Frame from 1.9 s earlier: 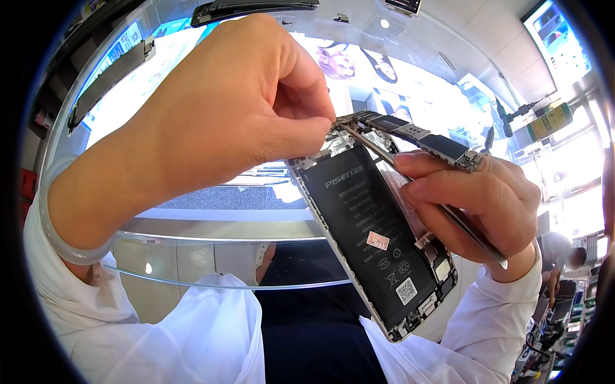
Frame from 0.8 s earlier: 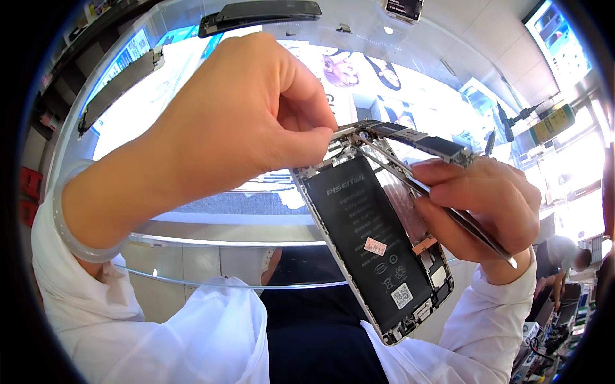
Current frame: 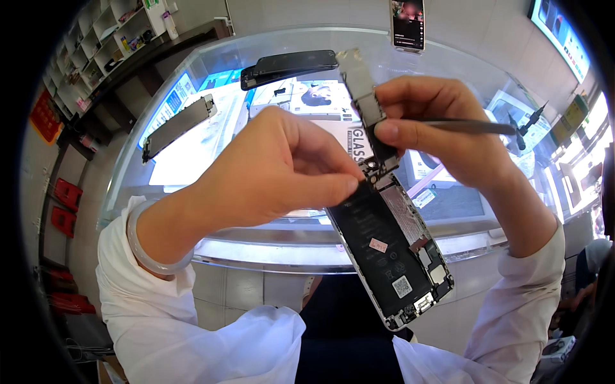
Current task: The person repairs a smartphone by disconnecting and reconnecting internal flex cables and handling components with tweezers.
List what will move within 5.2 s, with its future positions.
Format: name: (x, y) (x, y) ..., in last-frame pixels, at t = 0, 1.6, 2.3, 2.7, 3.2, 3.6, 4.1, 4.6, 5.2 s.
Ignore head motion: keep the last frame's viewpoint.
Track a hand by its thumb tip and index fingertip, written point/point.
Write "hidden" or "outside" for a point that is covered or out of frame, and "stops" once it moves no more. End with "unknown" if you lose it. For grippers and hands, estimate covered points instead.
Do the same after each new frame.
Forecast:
phone logic board: (369, 109) (329, 185) (327, 190) (324, 141) (350, 107) (351, 108) (361, 113) (356, 113) (364, 119)
metal tweezers: (452, 126) (454, 154) (449, 148) (441, 147) (433, 153) (428, 156) (433, 161) (430, 174) (424, 165)
left hand: (346, 189)/(352, 184) (330, 196)/(257, 212) (313, 217)/(258, 212) (285, 81)/(308, 133) (338, 164)/(350, 139) (342, 151)/(343, 144) (337, 147)/(338, 141) (340, 145)/(337, 132) (362, 146)/(343, 155)
right hand: (375, 131)/(352, 102) (387, 180)/(372, 153) (381, 160)/(366, 141) (380, 163)/(353, 120) (368, 164)/(376, 148) (369, 161)/(375, 148) (375, 159)/(385, 151) (373, 171)/(374, 159) (371, 168)/(387, 152)

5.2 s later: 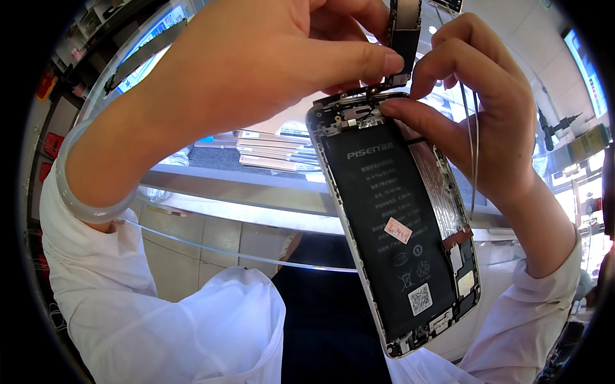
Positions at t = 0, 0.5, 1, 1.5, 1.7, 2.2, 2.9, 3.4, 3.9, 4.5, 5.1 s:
phone logic board: (406, 33) (405, 34) (419, 37) (428, 43) (430, 46) (432, 45) (438, 117) (444, 126) (445, 124) (439, 122) (433, 117)
metal tweezers: (472, 125) (473, 124) (472, 125) (461, 112) (458, 126) (471, 144) (461, 165) (463, 160) (462, 160) (459, 148) (453, 144)
left hand: (396, 70)/(362, 80) (407, 75)/(385, 85) (379, 77)/(375, 65) (359, 94)/(378, 61) (354, 98)/(369, 70) (345, 119)/(353, 109) (334, 105)/(350, 97) (337, 105)/(346, 96) (338, 104)/(348, 89) (329, 104)/(336, 85) (328, 98)/(340, 78)
right hand: (394, 112)/(424, 93) (396, 113)/(426, 92) (397, 111)/(430, 90) (403, 102)/(445, 65) (400, 111)/(434, 37) (395, 113)/(402, 48) (400, 115)/(396, 97) (407, 124)/(406, 97) (409, 125)/(406, 104) (417, 129)/(417, 102) (409, 120)/(409, 96)

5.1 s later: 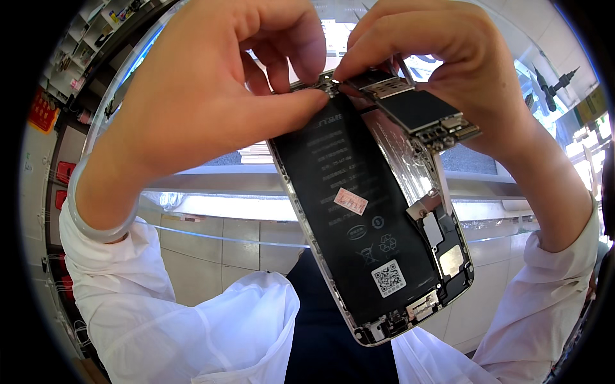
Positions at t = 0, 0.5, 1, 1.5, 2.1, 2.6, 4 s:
phone logic board: (396, 93) (389, 92) (386, 88) (378, 87) (401, 91) stops
metal tweezers: (421, 117) (416, 118) (417, 125) (412, 126) (517, 45) (482, 195) (436, 146)
left hand: (290, 95)/(296, 75) (287, 87)/(303, 67) (294, 88)/(301, 68) (305, 91)/(301, 65) (282, 88)/(296, 69) (287, 86)/(298, 70) (307, 108)/(319, 95)
right hand: (372, 100)/(361, 78) (365, 93)/(340, 71) (357, 100)/(351, 73) (359, 100)/(354, 74) (488, 44)/(455, 25) (447, 232)/(464, 195) (418, 149)/(402, 122)

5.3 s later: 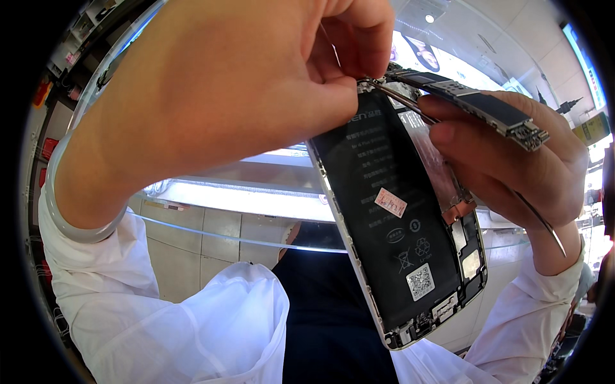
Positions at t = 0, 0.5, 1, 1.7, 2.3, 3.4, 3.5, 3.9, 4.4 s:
phone logic board: (456, 92) (451, 87) (451, 81) (446, 69) (460, 75) (448, 120) (452, 125) (461, 114) (491, 128)
metal tweezers: (476, 156) (472, 150) (474, 147) (475, 135) (570, 120) (501, 178) (503, 189) (507, 172) (524, 186)
left hand: (366, 92)/(374, 85) (326, 89)/(329, 75) (330, 74)/(330, 71) (319, 66)/(314, 65) (338, 70)/(331, 66) (312, 109)/(325, 97) (312, 112)/(325, 98) (312, 114)/(325, 96) (381, 158)/(401, 116)
right hand: (452, 150)/(445, 126) (441, 145)/(429, 115) (437, 147)/(436, 112) (439, 136)/(433, 101) (562, 113)/(539, 53) (416, 122)/(405, 89) (430, 129)/(415, 95) (433, 129)/(421, 95) (458, 140)/(450, 122)

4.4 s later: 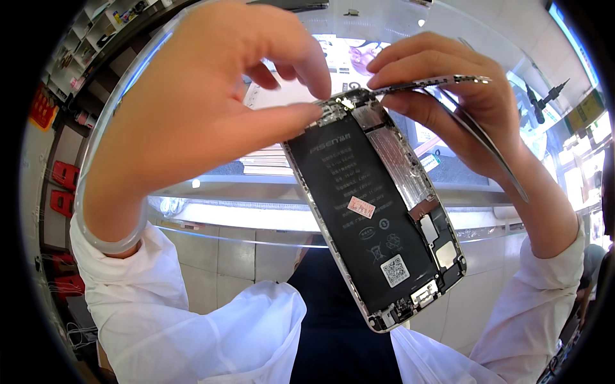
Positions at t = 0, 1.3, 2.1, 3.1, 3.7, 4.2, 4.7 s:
phone logic board: (423, 84) (371, 123) (331, 44) (333, 38) (332, 29) (327, 30) (322, 31)
metal tweezers: (476, 130) (503, 75) (415, 121) (414, 106) (403, 119) (404, 129) (405, 118)
left hand: (312, 120)/(318, 85) (286, 60)/(286, 53) (237, 18)/(246, 21) (234, 10)/(246, 15) (229, 4)/(242, 8) (224, 5)/(238, 8) (223, 4)/(237, 8)
right hand: (395, 102)/(379, 87) (454, 44)/(423, 50) (364, 130)/(355, 114) (362, 118)/(352, 100) (366, 125)/(352, 112) (363, 125)/(345, 108) (365, 117)/(342, 105)

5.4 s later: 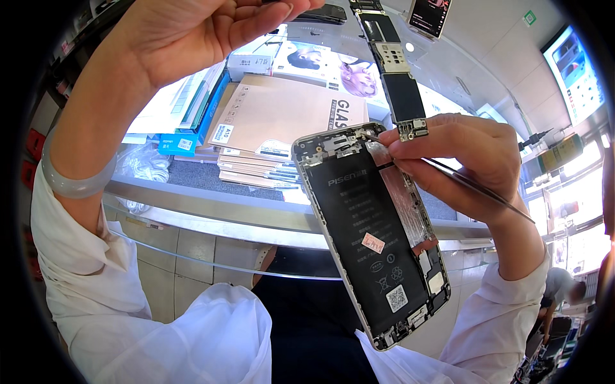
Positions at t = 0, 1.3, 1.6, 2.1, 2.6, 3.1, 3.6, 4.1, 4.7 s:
phone logic board: (391, 59) (389, 58) (386, 55) (384, 53) (382, 50) (424, 87) (453, 57) (442, 32) (436, 45)
metal tweezers: (454, 175) (457, 172) (458, 172) (456, 167) (456, 163) (491, 130) (510, 113) (500, 129) (503, 132)
right hand: (404, 161)/(396, 148) (408, 159)/(401, 148) (407, 161)/(402, 147) (404, 158)/(395, 144) (404, 156)/(396, 137) (436, 106)/(437, 49) (433, 71)/(427, 49) (411, 88)/(410, 76) (413, 97)/(412, 85)

